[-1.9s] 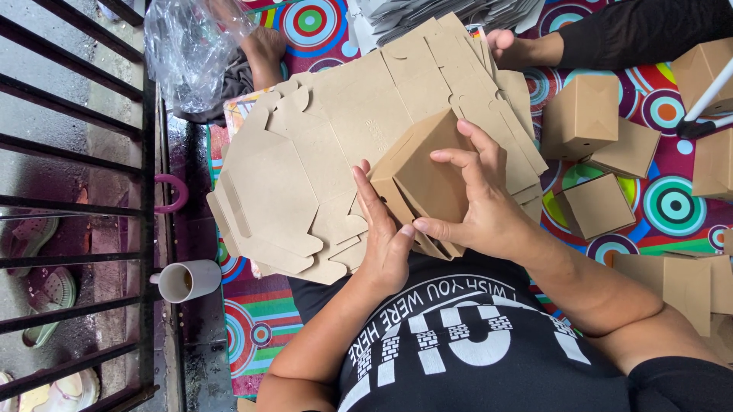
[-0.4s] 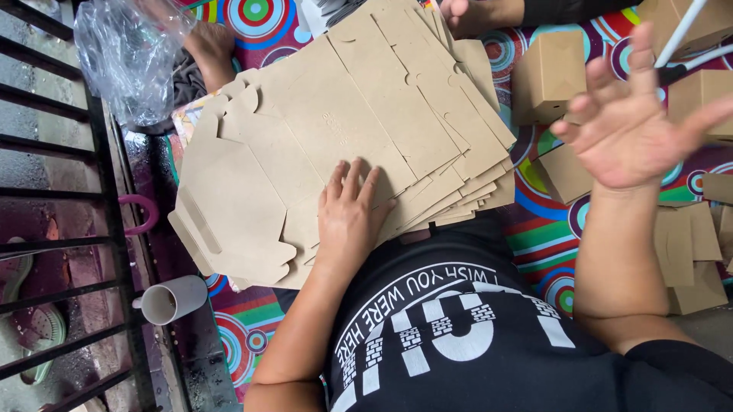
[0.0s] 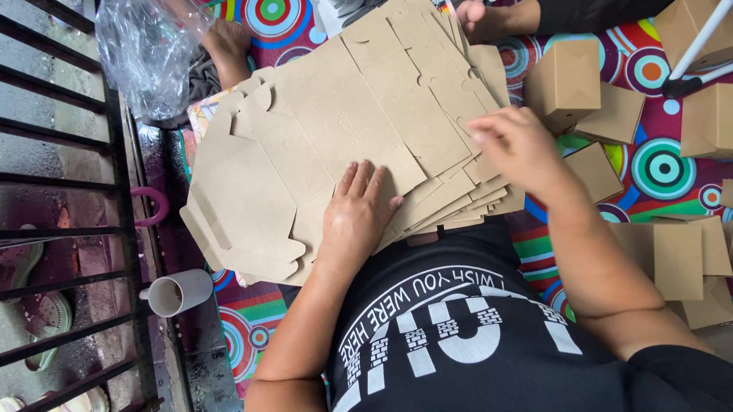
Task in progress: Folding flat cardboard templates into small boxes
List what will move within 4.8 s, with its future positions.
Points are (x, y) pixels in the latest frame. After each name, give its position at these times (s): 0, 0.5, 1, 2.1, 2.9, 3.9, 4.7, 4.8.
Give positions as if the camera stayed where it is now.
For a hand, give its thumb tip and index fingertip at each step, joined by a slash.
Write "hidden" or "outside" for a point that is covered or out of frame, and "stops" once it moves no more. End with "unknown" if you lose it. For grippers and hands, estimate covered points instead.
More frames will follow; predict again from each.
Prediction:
brown cardboard box template: (326, 140) (329, 138) (355, 140) (361, 158) (368, 133) (361, 195) (379, 198) (382, 198)
left hand: (406, 200)/(385, 168) (402, 201)/(380, 165) (367, 186)/(366, 191) (349, 284)/(349, 280) (402, 177)/(398, 157) (376, 229)/(396, 207) (383, 240)/(385, 248) (372, 234)/(369, 244)
right hand: (477, 137)/(471, 125) (437, 131)/(444, 107) (509, 104)/(479, 91) (453, 134)/(462, 111) (447, 150)/(456, 131) (463, 226)/(446, 170) (445, 219)/(434, 181) (459, 196)/(449, 171)

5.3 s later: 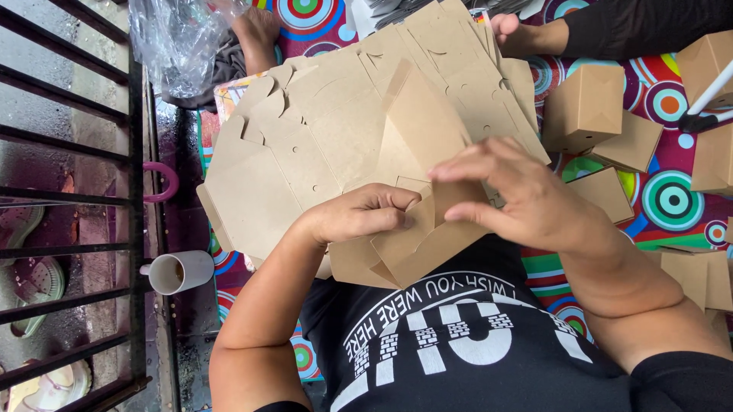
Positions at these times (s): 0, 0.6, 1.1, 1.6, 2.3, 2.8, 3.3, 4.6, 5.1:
brown cardboard box template: (412, 212) (418, 224) (422, 208) (420, 214) (431, 157) (401, 159) (399, 155) (404, 193) (423, 206)
left hand: (404, 222)/(396, 232) (411, 218)/(394, 227) (342, 234)/(352, 244) (397, 223)/(378, 212) (342, 217)/(395, 175) (321, 217)/(371, 177) (345, 200)/(405, 166) (435, 273)/(346, 178) (445, 267)/(395, 189)
right hand: (445, 220)/(441, 178) (467, 283)/(428, 199) (455, 259)/(437, 196) (449, 263)/(426, 203) (427, 232)/(459, 166) (534, 182)/(605, 130) (454, 187)/(456, 161) (484, 246)/(469, 181) (464, 195)/(451, 185)

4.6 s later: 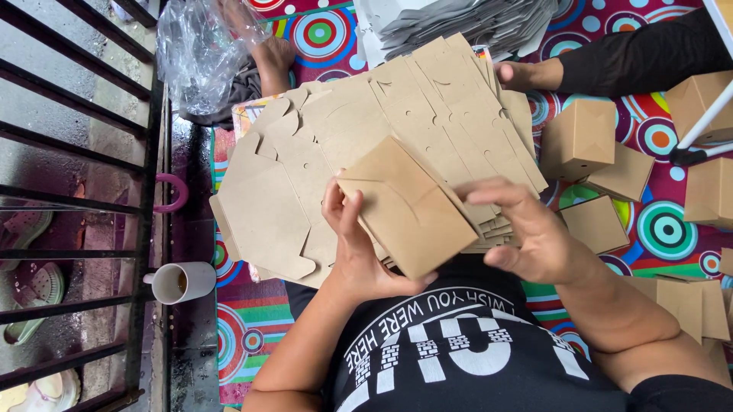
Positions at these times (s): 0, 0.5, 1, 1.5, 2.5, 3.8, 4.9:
brown cardboard box template: (409, 206) (427, 218) (431, 217) (425, 224) (433, 184) hidden hidden
brown cardboard box template with round holes: (326, 152) (326, 152) (326, 152) (326, 152) (326, 152) (326, 152) (373, 172)
left hand: (436, 284)/(356, 188) (446, 281)/(401, 201) (453, 274)/(402, 204) (446, 295)/(377, 193) (432, 247)/(367, 169) (409, 226)/(398, 185) (405, 208)/(408, 209)
right hand: (484, 257)/(470, 196) (465, 209)/(454, 199) (472, 209)/(449, 218) (474, 245)/(467, 186) (438, 233)/(469, 147) (672, 172)/(600, 109) (426, 206)/(425, 204)

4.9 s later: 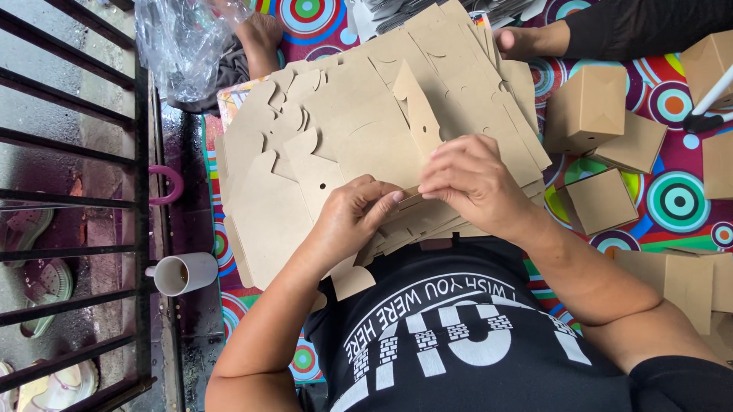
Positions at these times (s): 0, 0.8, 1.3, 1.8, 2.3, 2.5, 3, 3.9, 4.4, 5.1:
brown cardboard box template with round holes: (349, 172) (373, 172) (385, 157) (384, 167) (401, 136) (407, 136) (441, 164) (430, 198) (432, 203) (422, 213)
left hand: (400, 196)/(404, 196) (369, 222)/(297, 208) (372, 237)/(332, 218) (362, 217)/(318, 195) (420, 179)/(419, 149) (430, 185)/(442, 158) (375, 222)/(391, 208) (428, 238)/(437, 238) (406, 221)/(397, 232) (413, 220)/(411, 233)
right hand: (422, 193)/(421, 191) (480, 149)/(477, 146) (499, 131)/(498, 130) (494, 138)/(492, 139) (478, 155)/(474, 155) (467, 164)/(461, 161) (628, 182)/(657, 124) (465, 236)/(441, 175) (499, 150)/(511, 118) (462, 176)/(469, 154)

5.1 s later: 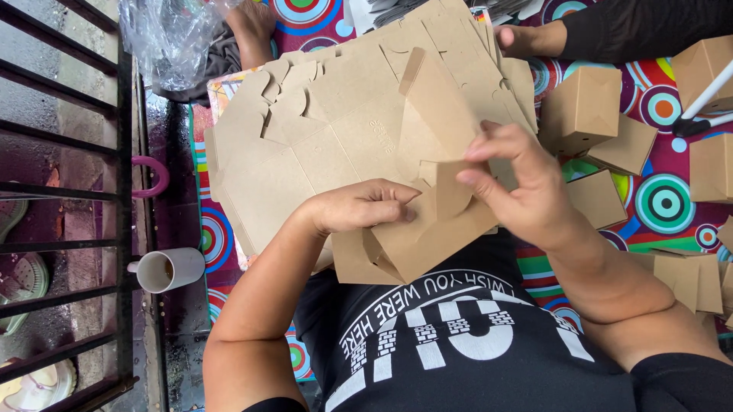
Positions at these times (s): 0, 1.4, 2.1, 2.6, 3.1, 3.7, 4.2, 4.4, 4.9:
brown cardboard box template with round holes: (421, 212) (421, 210) (429, 214) (437, 169) (386, 156) (406, 160) (399, 165) (398, 173) (400, 190)
left hand: (410, 218)/(408, 231) (353, 237)/(359, 217) (423, 221)/(419, 195) (357, 210)/(306, 170) (308, 209)/(367, 165) (329, 196)/(395, 162) (334, 194)/(408, 172) (339, 192)/(416, 174) (420, 261)/(321, 170)
right hand: (462, 175)/(470, 153) (452, 261)/(438, 190) (444, 263)/(425, 205) (451, 246)/(483, 189) (442, 258)/(463, 223) (472, 194)/(493, 131) (442, 196)/(471, 167) (436, 229)/(438, 192) (513, 273)/(470, 186)

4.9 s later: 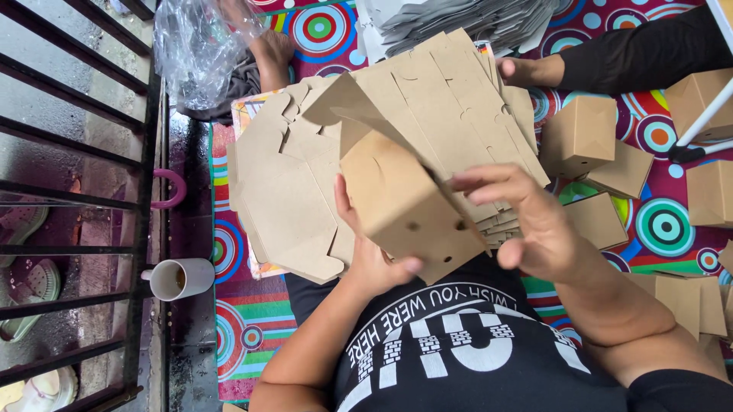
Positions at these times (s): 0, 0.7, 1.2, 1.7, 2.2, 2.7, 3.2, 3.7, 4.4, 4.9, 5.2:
brown cardboard box template with round holes: (407, 200) (423, 222) (431, 228) (430, 229) (428, 229) (434, 228) (435, 226) (436, 226) (432, 223) (426, 239) (412, 240)
left hand: (425, 267)/(333, 181) (447, 301)/(344, 188) (460, 282)/(379, 211) (457, 290)/(383, 210) (451, 288)/(375, 211) (455, 289)/(386, 207) (457, 289)/(392, 208) (457, 285)/(393, 214) (460, 284)/(390, 213) (417, 249)/(404, 195) (404, 226)/(371, 196)
right hand: (513, 274)/(472, 195) (470, 189)/(467, 168) (442, 183)/(420, 196) (442, 200)/(424, 203) (440, 178)/(442, 153) (435, 195)/(427, 194) (454, 199)/(434, 200) (451, 214)/(442, 197) (448, 225)/(443, 166) (440, 229)/(420, 194) (433, 237)/(415, 200)

